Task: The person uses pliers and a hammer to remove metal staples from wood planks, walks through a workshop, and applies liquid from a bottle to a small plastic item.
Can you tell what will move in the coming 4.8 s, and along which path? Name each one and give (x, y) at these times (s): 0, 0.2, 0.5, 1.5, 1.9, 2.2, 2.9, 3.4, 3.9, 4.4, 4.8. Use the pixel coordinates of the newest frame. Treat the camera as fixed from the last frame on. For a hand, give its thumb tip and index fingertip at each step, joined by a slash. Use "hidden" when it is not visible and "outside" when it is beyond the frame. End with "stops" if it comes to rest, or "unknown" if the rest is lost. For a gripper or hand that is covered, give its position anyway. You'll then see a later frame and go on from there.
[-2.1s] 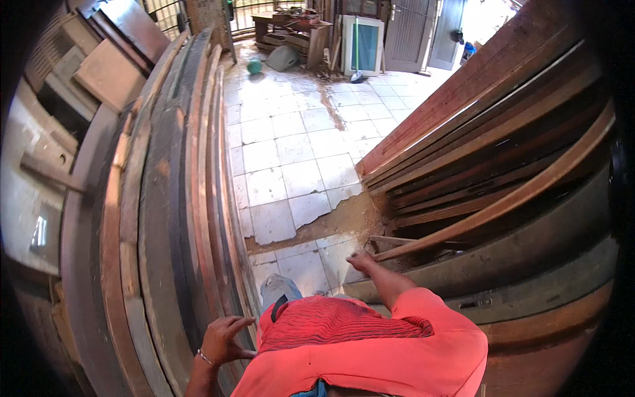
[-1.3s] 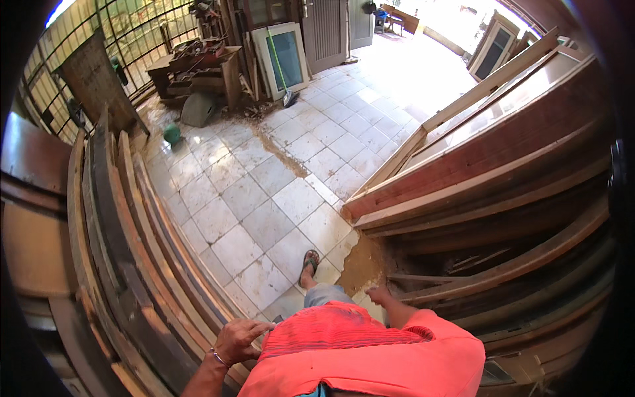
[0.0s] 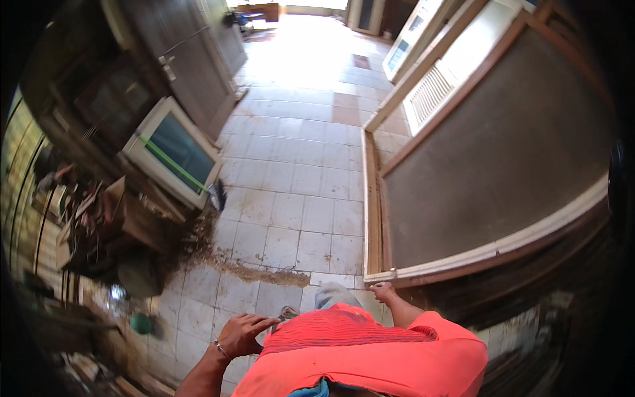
left hand: (273, 345)/(278, 323) (253, 319)/(263, 288) (270, 249)/(274, 222) (309, 104)/(313, 108) (329, 88)/(338, 96) (376, 93)/(380, 102) (410, 89)/(413, 100) (404, 76)/(406, 86) (392, 84)/(389, 90) (356, 114)/(350, 122) (351, 194)/(352, 197)
right hand: (371, 289)/(375, 290) (363, 297)/(366, 299) (361, 277)/(365, 285) (343, 238)/(341, 246) (344, 211)/(340, 219) (366, 210)/(365, 214) (385, 204)/(383, 207) (360, 188)/(363, 190) (313, 182)/(308, 185) (307, 234)/(306, 236) (344, 265)/(340, 268)

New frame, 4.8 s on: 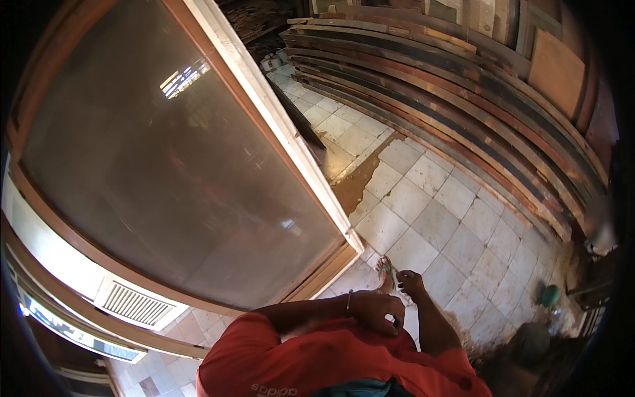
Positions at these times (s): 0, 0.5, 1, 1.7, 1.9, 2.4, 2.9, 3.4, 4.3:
left hand: (393, 330)/(391, 327) (447, 197)/(439, 200) (440, 100)/(436, 106) (350, 64)/(347, 66) (336, 56)/(334, 61) (301, 60)/(299, 66) (273, 60)/(272, 64) (255, 65)/(256, 68) (244, 79)/(244, 81)
right hand: (397, 274)/(397, 275) (472, 273)/(473, 271) (468, 170)/(469, 174) (394, 102)/(397, 105) (381, 90)/(382, 93) (316, 62)/(317, 65) (287, 55)/(289, 58) (276, 49)/(277, 51) (246, 33)/(246, 33)

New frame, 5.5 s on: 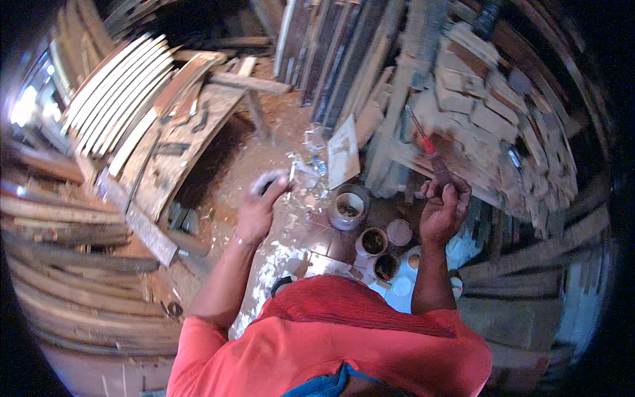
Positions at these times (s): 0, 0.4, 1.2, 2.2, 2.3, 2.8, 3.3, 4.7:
screwdriver shaft with red collar: (426, 142) (261, 232) (165, 254) (145, 195) (147, 185) (141, 163) (138, 159) (142, 162)
dark translucent screwdriver handle: (442, 174) (293, 246) (196, 252) (163, 196) (163, 188) (153, 167) (149, 163) (156, 165)
flat-headed hammer with black wrapped handle: (200, 121) (200, 121) (200, 121) (213, 119) (213, 121) (160, 142) stops
left hand: (284, 180)/(287, 177) (231, 216)/(241, 204) (144, 254)/(153, 250) (139, 194)/(145, 194) (142, 184)/(148, 185) (144, 159)/(144, 157) (139, 156)/(140, 154) (144, 159)/(143, 159)
right hand: (448, 187)/(449, 176) (281, 244)/(282, 247) (173, 254)/(187, 256) (208, 127)/(220, 120) (209, 126)/(218, 120) (169, 139)/(167, 134) (166, 137)/(164, 136) (164, 140)/(163, 140)

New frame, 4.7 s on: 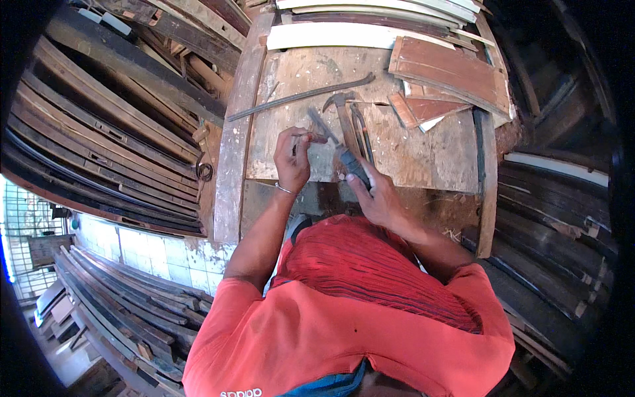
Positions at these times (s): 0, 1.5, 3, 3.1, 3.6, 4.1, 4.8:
screwdriver shaft with red collar: (299, 138) (304, 140) (258, 168) (238, 192) (190, 283) (180, 330) (191, 310)
dark translucent screwdriver handle: (316, 138) (335, 143) (332, 112) hidden hidden hidden (325, 98)
flat-headed hammer with black wrapped handle: (340, 150) (359, 117) (350, 132) (345, 136) stops
left hand: (305, 136)/(305, 134) (304, 140)/(307, 131) (258, 168)/(257, 162) (240, 190)/(239, 184) (182, 289)/(182, 280) (176, 334)/(175, 330) (183, 311)/(184, 306)
right hand: (352, 177)/(354, 160) (347, 151)/(357, 137) (347, 128)/(351, 113) (330, 122)/(333, 107) (338, 110)/(339, 96) (334, 130)/(342, 123) (312, 101)/(322, 90)

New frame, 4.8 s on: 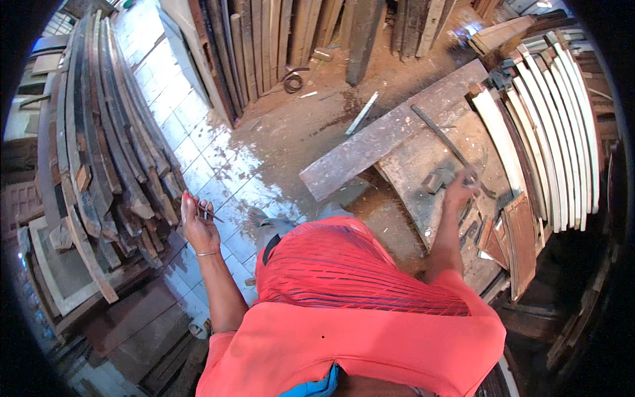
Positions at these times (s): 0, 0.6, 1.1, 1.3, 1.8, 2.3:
screwdriver shaft with red collar: (193, 205) (133, 139) (111, 138) (113, 123) (99, 81) (99, 50)
dark translucent screwdriver handle: (470, 180) (185, 115) (119, 121) (121, 107) (106, 68) (104, 40)
left hand: (185, 201)/(186, 193) (134, 144)/(131, 137) (112, 142)/(111, 136) (112, 126)/(113, 123) (99, 82)/(101, 79) (97, 51)/(100, 50)
right hand: (463, 170)/(473, 171) (182, 125)/(182, 106) (121, 124)/(114, 118) (120, 112)/(119, 108) (103, 73)/(105, 74) (100, 45)/(103, 44)

